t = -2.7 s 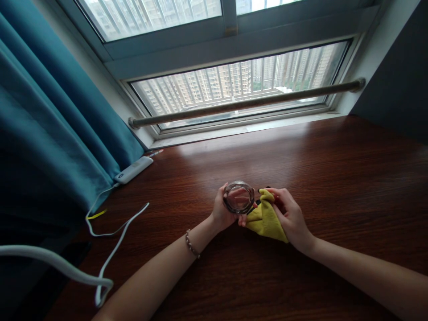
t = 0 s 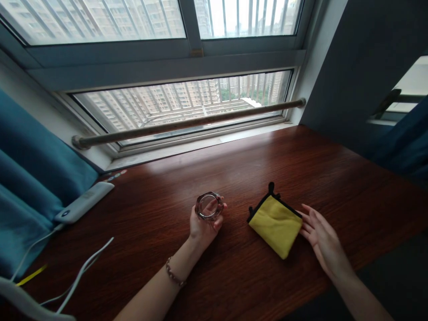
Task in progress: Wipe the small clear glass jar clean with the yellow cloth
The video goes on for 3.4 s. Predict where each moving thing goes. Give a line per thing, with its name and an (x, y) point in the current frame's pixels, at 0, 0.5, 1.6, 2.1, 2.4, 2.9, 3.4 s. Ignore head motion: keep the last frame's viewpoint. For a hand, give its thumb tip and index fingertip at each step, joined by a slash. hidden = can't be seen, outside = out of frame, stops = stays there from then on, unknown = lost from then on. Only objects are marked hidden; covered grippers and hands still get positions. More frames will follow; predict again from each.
small clear glass jar: (209, 206) (210, 206) (210, 206) (215, 209) (219, 209) (221, 211) (240, 201)
yellow cloth with black trim: (276, 225) (273, 224) (273, 219) (308, 205) (359, 192) stops
left hand: (204, 201)/(219, 198) (204, 201)/(219, 198) (204, 201)/(221, 198) (206, 200)/(223, 200) (207, 200)/(226, 201) (224, 219)/(215, 199) (224, 242)/(218, 203)
right hand: (306, 212)/(300, 206) (295, 221)/(292, 212) (253, 242)/(240, 223) (298, 213)/(291, 197) (346, 190)/(340, 184) (226, 242)/(221, 205) (233, 213)/(245, 188)

